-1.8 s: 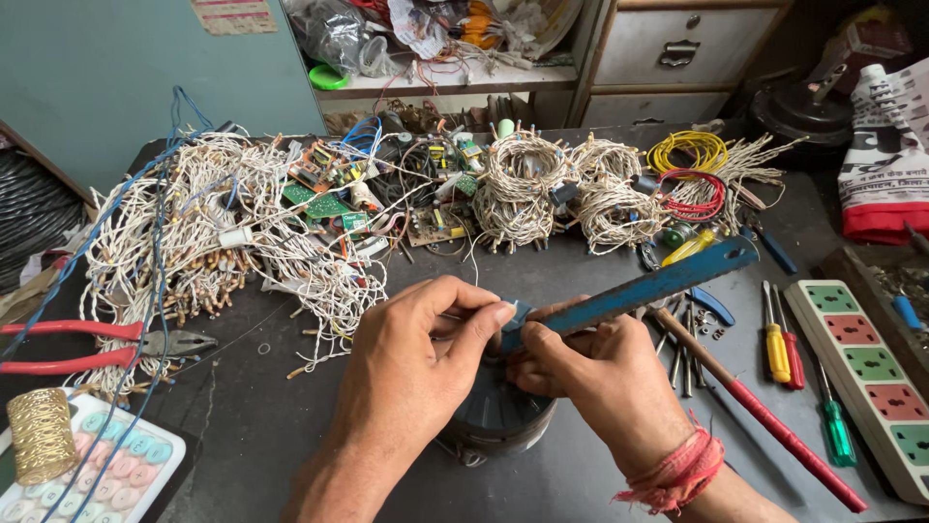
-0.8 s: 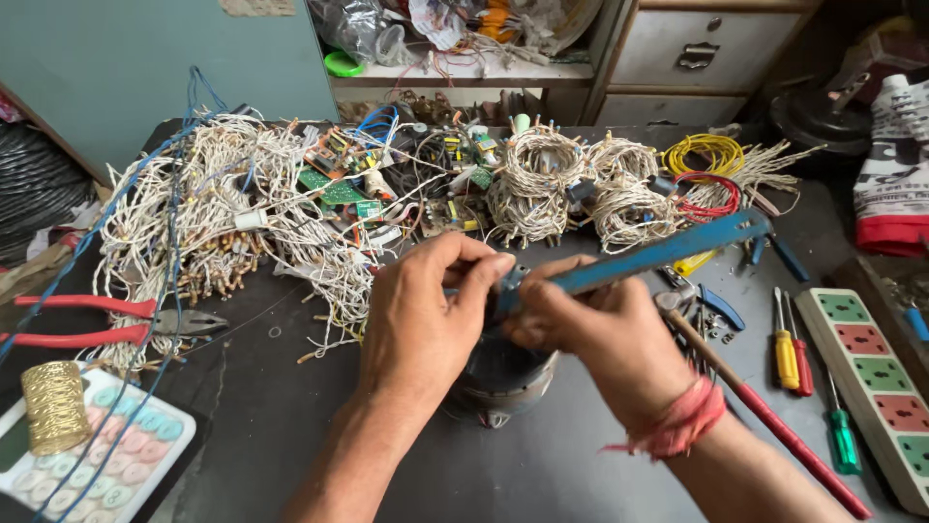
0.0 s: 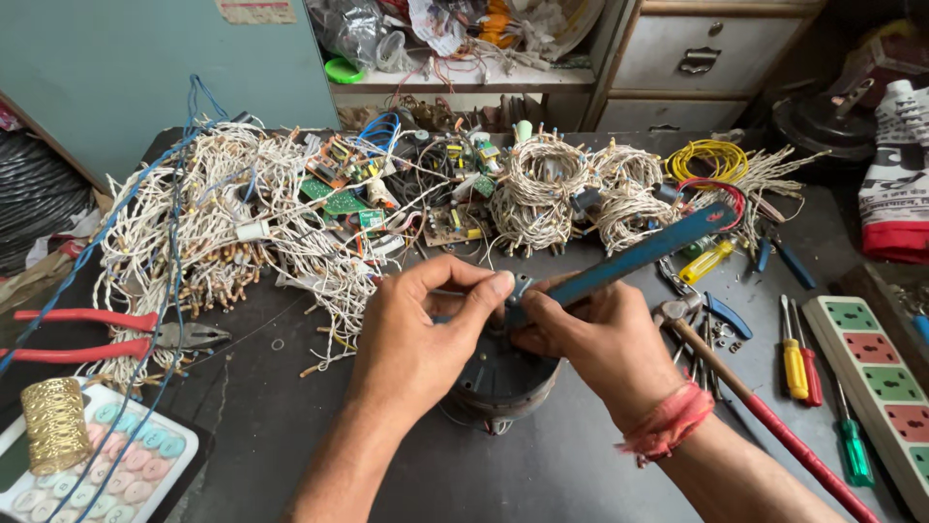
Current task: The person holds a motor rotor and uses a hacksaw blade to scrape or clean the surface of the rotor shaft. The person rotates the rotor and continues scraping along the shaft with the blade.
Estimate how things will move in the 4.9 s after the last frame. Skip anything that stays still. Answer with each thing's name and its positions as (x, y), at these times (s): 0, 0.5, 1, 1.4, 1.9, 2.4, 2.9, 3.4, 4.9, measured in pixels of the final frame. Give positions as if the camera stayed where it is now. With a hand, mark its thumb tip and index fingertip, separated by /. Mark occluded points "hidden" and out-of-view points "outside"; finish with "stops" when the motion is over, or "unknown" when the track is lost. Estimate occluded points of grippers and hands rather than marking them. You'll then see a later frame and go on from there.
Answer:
blue hacksaw blade: (623, 264) (622, 256) (633, 254) (627, 274) (652, 286) (652, 291) (649, 295) (655, 284) (656, 288)
left hand: (506, 281)/(498, 292) (506, 292)/(504, 292) (503, 293)/(502, 293) (509, 292)/(505, 293) (513, 287)/(503, 289) (519, 287)/(504, 294) (525, 282)/(511, 288) (522, 287)/(506, 293) (524, 290)/(523, 284)
right hand: (535, 295)/(526, 300) (532, 299)/(526, 303) (537, 294)/(526, 298) (536, 298)/(525, 303) (533, 300)/(542, 302) (538, 296)/(545, 301) (539, 299)/(547, 308) (542, 294)/(546, 295) (563, 322)/(551, 316)

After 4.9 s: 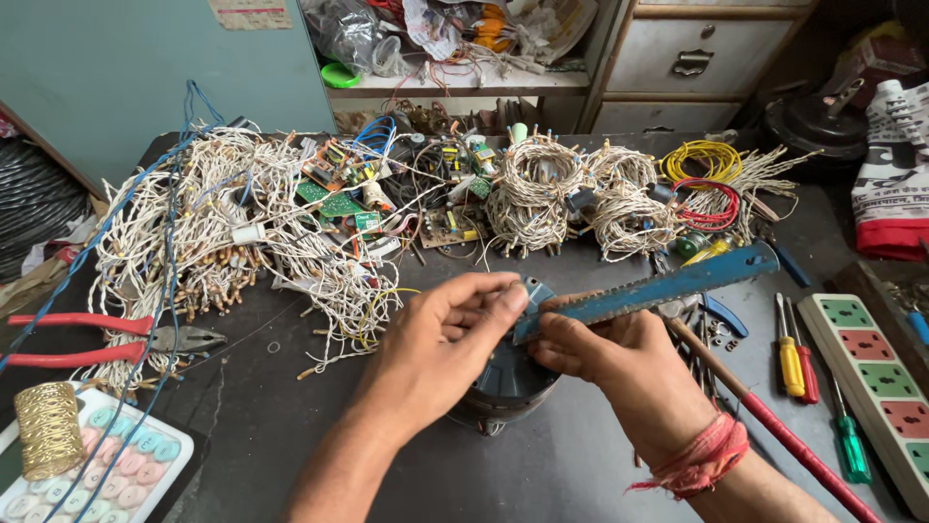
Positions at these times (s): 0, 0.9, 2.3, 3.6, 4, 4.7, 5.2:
blue hacksaw blade: (647, 293) (645, 264) (675, 324) (678, 323) (693, 331) (672, 339) (655, 330)
left hand: (515, 298)/(515, 291) (513, 303)/(516, 305) (513, 307)/(511, 313) (524, 287)/(506, 299) (518, 287)/(498, 301) stops
right hand: (555, 328)/(544, 322) (549, 303)/(535, 299) (539, 315)/(544, 317) (544, 303)/(548, 307) (543, 310)/(545, 310) (537, 319)/(539, 322) (521, 319)/(520, 324)

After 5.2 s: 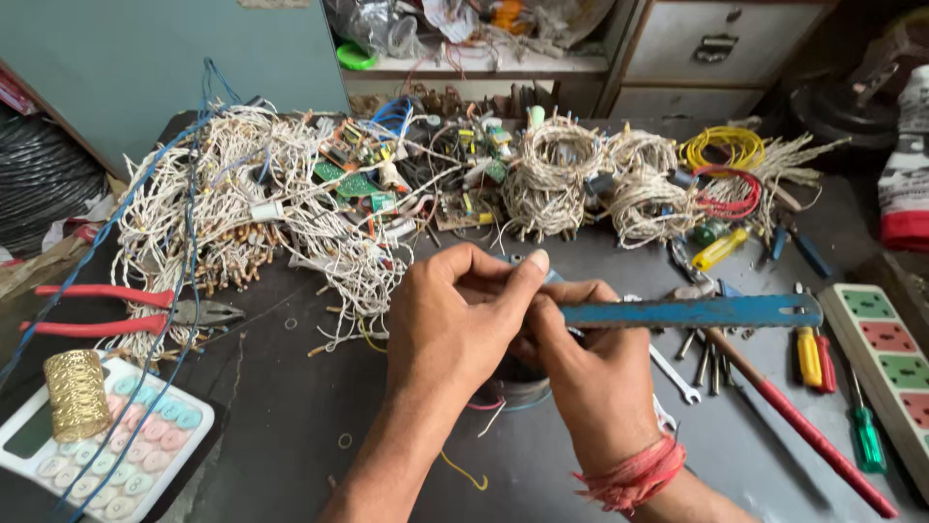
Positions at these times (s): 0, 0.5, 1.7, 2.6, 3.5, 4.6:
blue hacksaw blade: (674, 314) (661, 322) (685, 322) (666, 316) (644, 290) (677, 294)
round blue-grey electric motor with shaft: (511, 349) (502, 351) (506, 340) (498, 347) (500, 338) (500, 329)
left hand: (539, 265)/(511, 286) (525, 280)/(526, 272) (531, 277)/(520, 273) (520, 271)/(500, 280) (520, 275)/(504, 279) (529, 258)/(497, 274)

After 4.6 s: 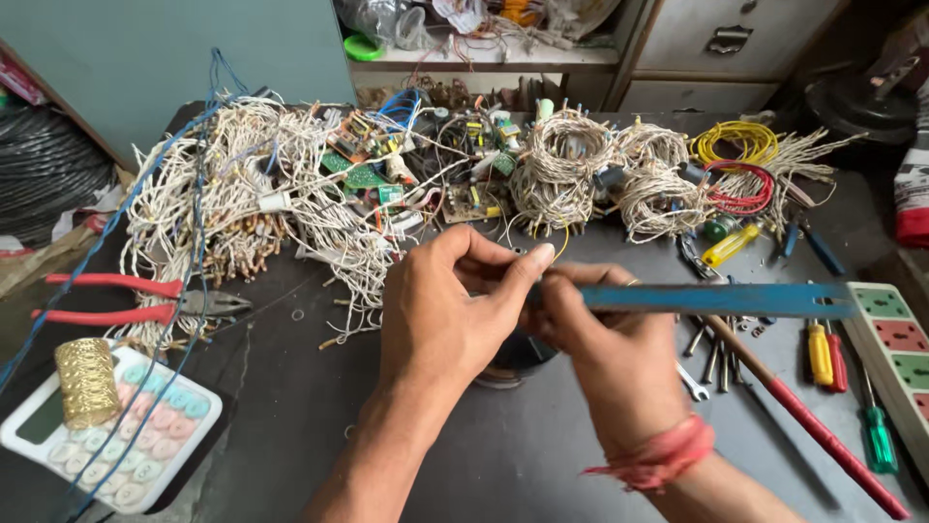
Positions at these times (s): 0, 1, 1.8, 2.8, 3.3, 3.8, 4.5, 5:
blue hacksaw blade: (691, 299) (667, 311) (552, 279) (534, 316) (527, 334) (522, 336) (529, 322) (526, 324)
left hand: (543, 262)/(510, 278) (527, 272)/(537, 238) (504, 266)/(505, 253) (515, 265)/(499, 287) (517, 251)/(495, 279) (516, 247)/(491, 276) (513, 251)/(489, 278) (522, 278)/(526, 261)
right hand: (553, 295)/(547, 292) (575, 306)/(562, 311) (579, 317)/(565, 303) (521, 335)/(538, 291) (513, 348)/(537, 312) (507, 336)/(537, 311) (516, 336)/(544, 297) (512, 334)/(531, 300)

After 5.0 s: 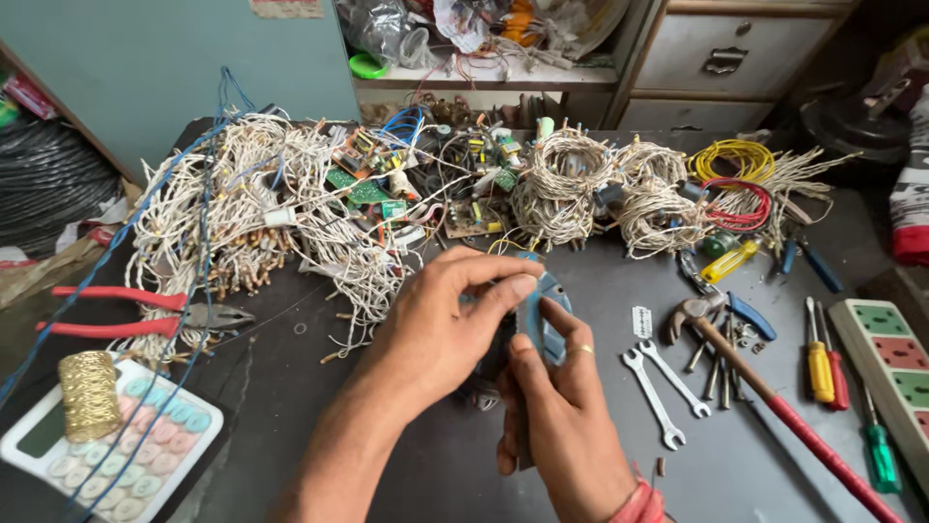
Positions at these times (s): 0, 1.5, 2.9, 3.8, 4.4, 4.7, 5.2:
blue hacksaw blade: (530, 331) (526, 341) (565, 283) stops
left hand: (526, 285)/(530, 268) (541, 279)/(503, 291) (491, 311)/(453, 309) (486, 311)/(451, 319) (525, 307)/(476, 321) (516, 297)/(456, 311) (516, 298)/(456, 317)
right hand: (516, 341)/(535, 307) (505, 356)/(530, 323) (547, 306)/(556, 304) (537, 308)/(537, 309) (544, 306)/(554, 310) (538, 295)/(546, 309) (535, 297)/(561, 302)

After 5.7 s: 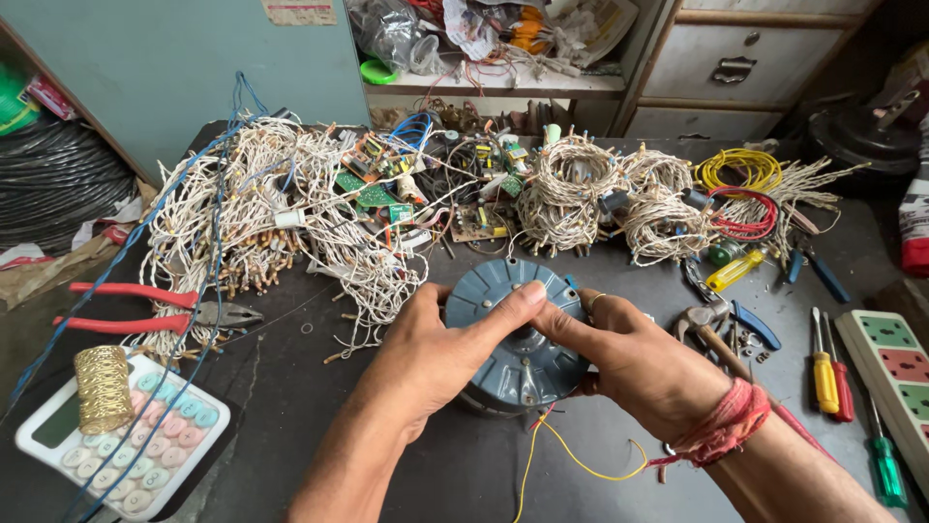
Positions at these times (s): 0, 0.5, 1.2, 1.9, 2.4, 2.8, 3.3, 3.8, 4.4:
claw hammer with red-wrapped wooden handle: (777, 407) (777, 407) (777, 407) (777, 407) (777, 407) (777, 407) (777, 407) (777, 407) (790, 348)
left hand: (528, 295)/(473, 308) (527, 291)/(476, 305) (494, 272)/(482, 278) (535, 319)/(485, 315) (542, 312)/(522, 319) (502, 276)/(481, 269) (497, 273)/(489, 269) (484, 278)/(475, 274) (560, 414)/(490, 247)
right hand: (540, 306)/(541, 322) (548, 297)/(543, 313) (561, 290)/(547, 288) (550, 330)/(571, 307) (549, 326)/(581, 294) (576, 287)/(560, 285) (552, 301)/(561, 293) (694, 219)/(683, 237) (762, 338)/(773, 340)

